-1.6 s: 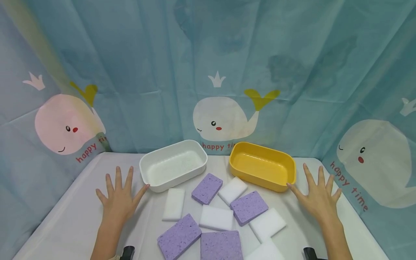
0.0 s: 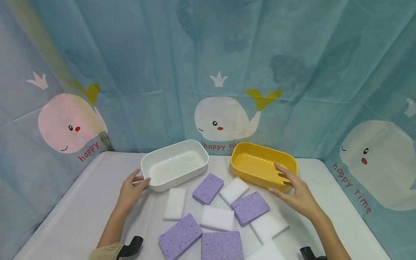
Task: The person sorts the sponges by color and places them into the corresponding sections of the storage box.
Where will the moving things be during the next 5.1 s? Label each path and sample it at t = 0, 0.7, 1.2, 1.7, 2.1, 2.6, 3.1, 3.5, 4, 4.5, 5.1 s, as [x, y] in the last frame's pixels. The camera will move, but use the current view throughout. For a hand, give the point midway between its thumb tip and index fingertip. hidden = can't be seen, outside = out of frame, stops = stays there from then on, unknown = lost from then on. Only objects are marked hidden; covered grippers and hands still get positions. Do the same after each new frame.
purple sponge: [250, 208] [250, 208] [251, 208] [250, 209] [251, 208] [251, 208] [252, 208] [254, 206] [253, 202] [252, 195] [249, 190]
right hand: [270, 178] [257, 196] [254, 203] [253, 206] [253, 206] [253, 206] [255, 205] [257, 203] [257, 201] [257, 197] [253, 192]

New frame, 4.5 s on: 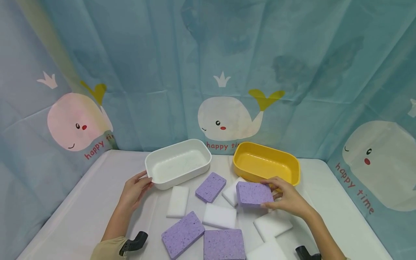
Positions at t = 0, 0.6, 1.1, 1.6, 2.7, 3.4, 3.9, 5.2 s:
purple sponge: [254, 194] [251, 188] [248, 183] [242, 177] [226, 168] [215, 162] [209, 158] [195, 152]
right hand: [259, 196] [255, 191] [251, 186] [244, 180] [227, 171] [215, 164] [209, 162] [195, 153]

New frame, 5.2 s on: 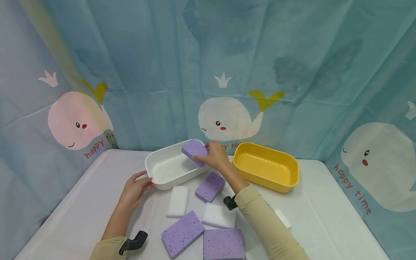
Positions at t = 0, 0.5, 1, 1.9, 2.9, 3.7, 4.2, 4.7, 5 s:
purple sponge: [196, 152] [193, 152] [193, 151] [192, 161] stops
right hand: [195, 153] [192, 153] [192, 153] [192, 148] [193, 158] [200, 182] [205, 205] [208, 229] [208, 242]

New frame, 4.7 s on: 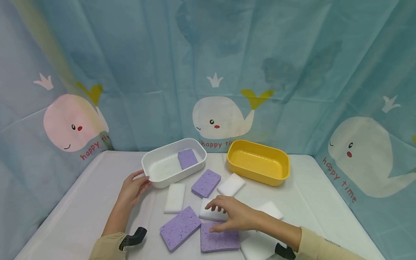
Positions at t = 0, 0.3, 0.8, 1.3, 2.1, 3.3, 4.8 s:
purple sponge: [220, 238] [220, 238] [220, 237] [220, 237] [218, 234] [216, 219] [195, 197]
right hand: [204, 222] [205, 234] [208, 243] [208, 242] [206, 237] [204, 221] [185, 196]

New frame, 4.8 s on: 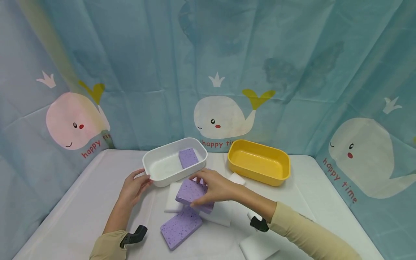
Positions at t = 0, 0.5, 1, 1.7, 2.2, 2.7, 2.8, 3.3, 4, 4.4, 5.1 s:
purple sponge: [196, 196] [190, 192] [186, 185] [174, 170] [172, 162] [168, 159] [168, 159] [168, 158] [168, 167] stops
right hand: [186, 195] [181, 191] [177, 182] [166, 167] [164, 157] [161, 153] [160, 153] [160, 154] [159, 150] [160, 149] [165, 152]

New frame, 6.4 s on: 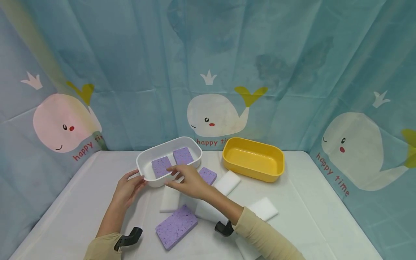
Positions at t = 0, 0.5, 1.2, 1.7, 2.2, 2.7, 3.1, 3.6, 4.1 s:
purple sponge: [176, 227] [176, 227] [176, 227] [176, 227] [176, 227] [176, 227] [175, 225] [174, 220] [174, 213]
right hand: [160, 179] [162, 192] [165, 207] [168, 221] [173, 229] [174, 228] [173, 226] [172, 223] [172, 216]

